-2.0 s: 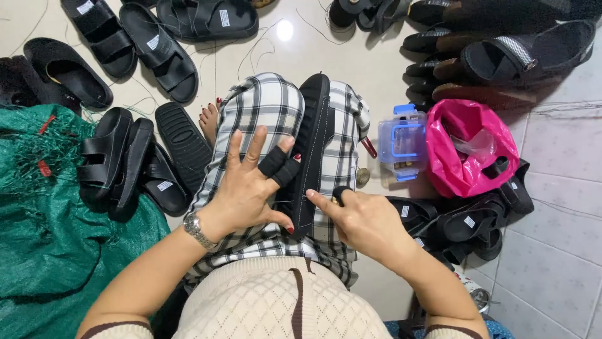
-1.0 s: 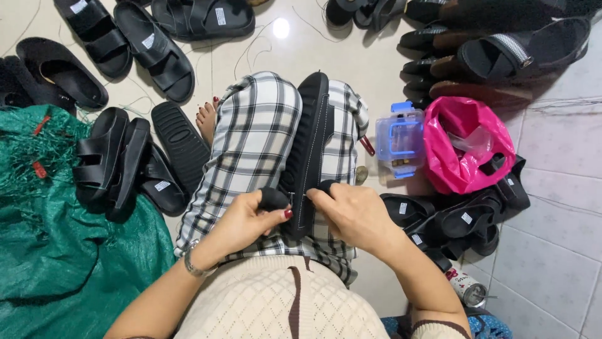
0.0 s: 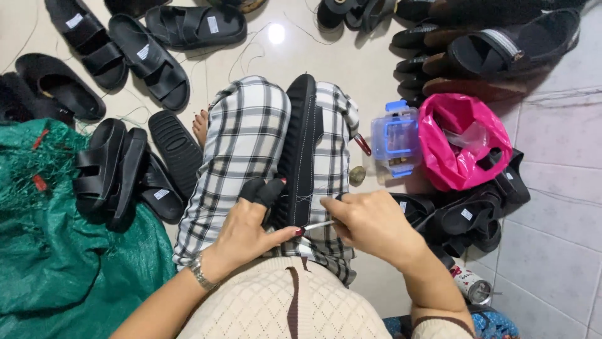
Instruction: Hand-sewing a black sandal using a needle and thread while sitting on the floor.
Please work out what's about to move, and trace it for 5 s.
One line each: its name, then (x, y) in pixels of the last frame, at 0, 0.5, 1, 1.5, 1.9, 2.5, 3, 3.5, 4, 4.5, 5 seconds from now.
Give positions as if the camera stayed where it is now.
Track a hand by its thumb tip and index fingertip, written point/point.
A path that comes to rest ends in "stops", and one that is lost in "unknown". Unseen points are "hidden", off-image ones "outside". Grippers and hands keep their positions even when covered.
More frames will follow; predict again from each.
black sandal with white stitching: (297, 155) (296, 157) (296, 157) (296, 157) (296, 157) (288, 167) (290, 173) (292, 184) stops
wooden-handled sewing awl: (325, 223) (479, 176) (359, 203) (354, 160) (408, 165) (299, 151) (336, 215) (321, 223) (310, 222) (310, 220) (298, 217)
thin sewing thread: (303, 199) (296, 198) (281, 199) (308, 191) (307, 192) (294, 207) (283, 220) stops
left hand: (297, 233)/(279, 180) (155, 189)/(140, 206) (264, 244)/(276, 238) (275, 238)/(255, 254) (193, 196)/(173, 168) (298, 229)/(282, 179) (291, 252)/(274, 188) (270, 251)/(269, 175) (274, 256)/(279, 178) (280, 256)/(284, 181) (280, 252)/(281, 179)
right hand: (340, 220)/(327, 203) (475, 160)/(482, 147) (332, 206)/(333, 213) (333, 157)/(335, 164) (396, 156)/(404, 144) (279, 145)/(297, 110) (317, 228)/(314, 190) (327, 232)/(306, 213) (316, 230)/(294, 217) (320, 231)/(295, 214) (302, 223)/(296, 214)

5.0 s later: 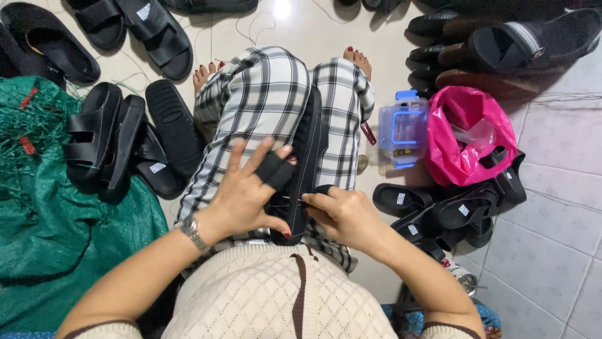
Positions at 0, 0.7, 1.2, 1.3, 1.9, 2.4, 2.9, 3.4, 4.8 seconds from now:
wooden-handled sewing awl: (309, 202) (314, 200) (309, 202) (310, 203) (350, 222) (356, 213) (488, 195) (355, 216) (356, 204)
thin sewing thread: (284, 204) (284, 197) (281, 197) (285, 200) (305, 204) (318, 201) (310, 201) (306, 203) (304, 192)
left hand: (287, 236)/(293, 163) (290, 226)/(284, 216) (273, 205)/(273, 196) (280, 211)/(280, 201) (283, 228)/(261, 169) (314, 232)/(307, 174) (169, 173)/(156, 167) (273, 223)/(295, 225) outside
right hand: (312, 208)/(306, 200) (316, 206)/(310, 197) (315, 210)/(302, 198) (316, 209)/(303, 197) (329, 225)/(329, 199) (347, 206)/(342, 202) (484, 181)/(499, 161) (338, 220)/(333, 228) (352, 205)/(335, 184)

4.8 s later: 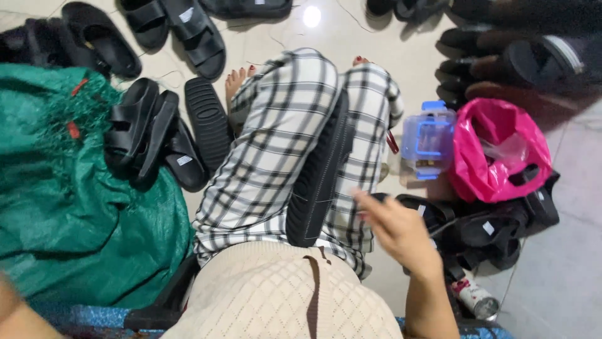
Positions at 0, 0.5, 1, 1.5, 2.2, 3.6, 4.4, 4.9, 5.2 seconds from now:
wooden-handled sewing awl: (374, 215) (349, 206) (343, 203) (335, 199) (339, 205) (467, 206) (370, 178) (353, 202) (354, 199)
thin sewing thread: (320, 201) (305, 200) (305, 200) (303, 200) (311, 198) (337, 193) (341, 194) (332, 192) (324, 189)
left hand: (31, 86)/(28, 69) (293, 232)/(313, 159) (300, 232)/(317, 164) (297, 203)/(278, 200) (317, 223)/(289, 215) (210, 161)/(192, 167) (296, 233)/(274, 239) (269, 188)/(259, 126) (302, 225)/(318, 153)
right hand: (370, 215)/(354, 193) (351, 218)/(333, 195) (347, 217)/(330, 196) (337, 207)/(334, 198) (348, 215)/(330, 196) (455, 188)/(467, 169) (352, 170)/(354, 176) (355, 211)/(337, 186) (357, 211)/(338, 190)

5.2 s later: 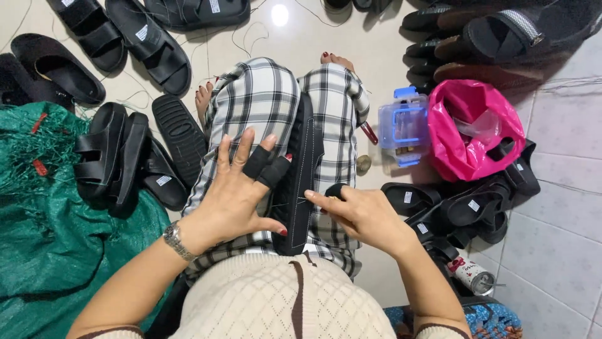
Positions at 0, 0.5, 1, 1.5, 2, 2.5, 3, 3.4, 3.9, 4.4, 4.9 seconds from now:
wooden-handled sewing awl: (327, 201) (321, 200) (308, 193) (305, 199) (348, 221) (364, 229) (461, 193) (337, 201) (350, 180) (340, 199) (325, 195)
thin sewing thread: (290, 202) (290, 202) (290, 202) (278, 199) (292, 199) (298, 205) (297, 197) (302, 195) (296, 196) (291, 196) (286, 196)
left hand: (280, 232)/(286, 159) (286, 232)/(292, 161) (282, 215)/(257, 195) (281, 209)/(279, 195) (272, 222)/(253, 178) (294, 230)/(275, 201) (174, 172)/(163, 183) (275, 216)/(245, 226) (283, 214)/(253, 222) (135, 169)/(113, 162) (281, 224)/(284, 151)
right hand: (332, 211)/(310, 193) (331, 214)/(307, 190) (316, 202)/(312, 196) (309, 201)/(305, 191) (325, 229)/(323, 185) (344, 238)/(342, 238) (451, 163)/(454, 161) (321, 203)/(320, 179) (326, 174)/(327, 183) (340, 203)/(322, 181) (327, 208)/(307, 188)

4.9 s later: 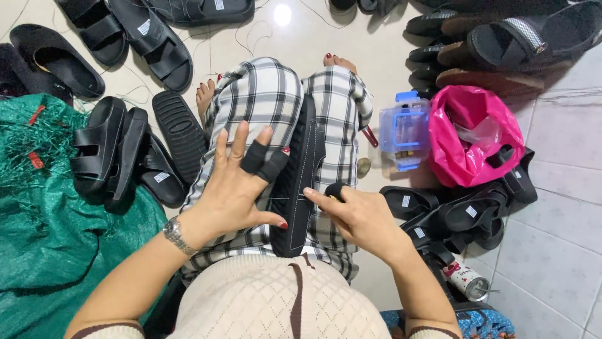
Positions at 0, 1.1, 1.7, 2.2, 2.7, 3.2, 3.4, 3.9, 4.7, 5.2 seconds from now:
wooden-handled sewing awl: (326, 198) (309, 196) (364, 227) (354, 222) (406, 180) (348, 210) (364, 190) (378, 159) (329, 191) (318, 191)
thin sewing thread: (287, 198) (287, 197) (298, 200) (307, 198) (301, 194) (304, 198) (305, 200) (299, 191) (284, 193) (284, 193)
left hand: (281, 225)/(286, 153) (271, 213)/(281, 204) (288, 225)/(277, 184) (289, 222)/(279, 184) (238, 191)/(233, 190) (263, 243)/(240, 247) (283, 219)/(292, 207) (194, 230)/(199, 225) (284, 221)/(292, 148) (289, 219)/(299, 146)
right hand: (328, 211)/(308, 190) (316, 203)/(312, 196) (355, 231)/(345, 201) (336, 226)/(336, 226) (396, 159)/(391, 162) (331, 211)/(328, 209) (352, 194)/(348, 200) (362, 158)/(371, 134) (332, 203)/(309, 183) (328, 205)/(307, 181)

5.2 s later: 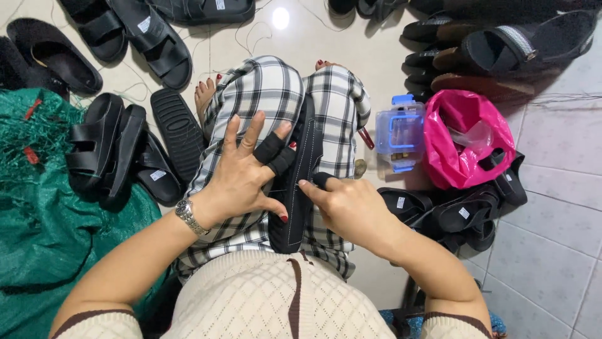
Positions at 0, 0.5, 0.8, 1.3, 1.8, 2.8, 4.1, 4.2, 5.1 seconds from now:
wooden-handled sewing awl: (317, 189) (309, 192) (309, 191) (364, 221) (331, 195) (327, 198) (481, 183) (450, 189) (350, 161)
thin sewing thread: (281, 192) (277, 198) (285, 189) (298, 195) (289, 186) (290, 189) (301, 184) (300, 181) (313, 176)
left hand: (288, 217)/(298, 145) (266, 221)/(265, 212) (278, 196)/(280, 186) (276, 211)/(282, 195) (263, 199)/(261, 182) (244, 182)/(245, 167) (148, 163)/(131, 175) (165, 165)/(155, 151) (267, 238)/(244, 253)
right hand: (327, 203)/(306, 180) (316, 195)/(307, 186) (314, 193)/(309, 186) (368, 228)/(341, 192) (309, 198)/(316, 183) (324, 196)/(311, 183) (477, 169)/(490, 152) (442, 173)/(449, 151) (328, 150)/(328, 160)

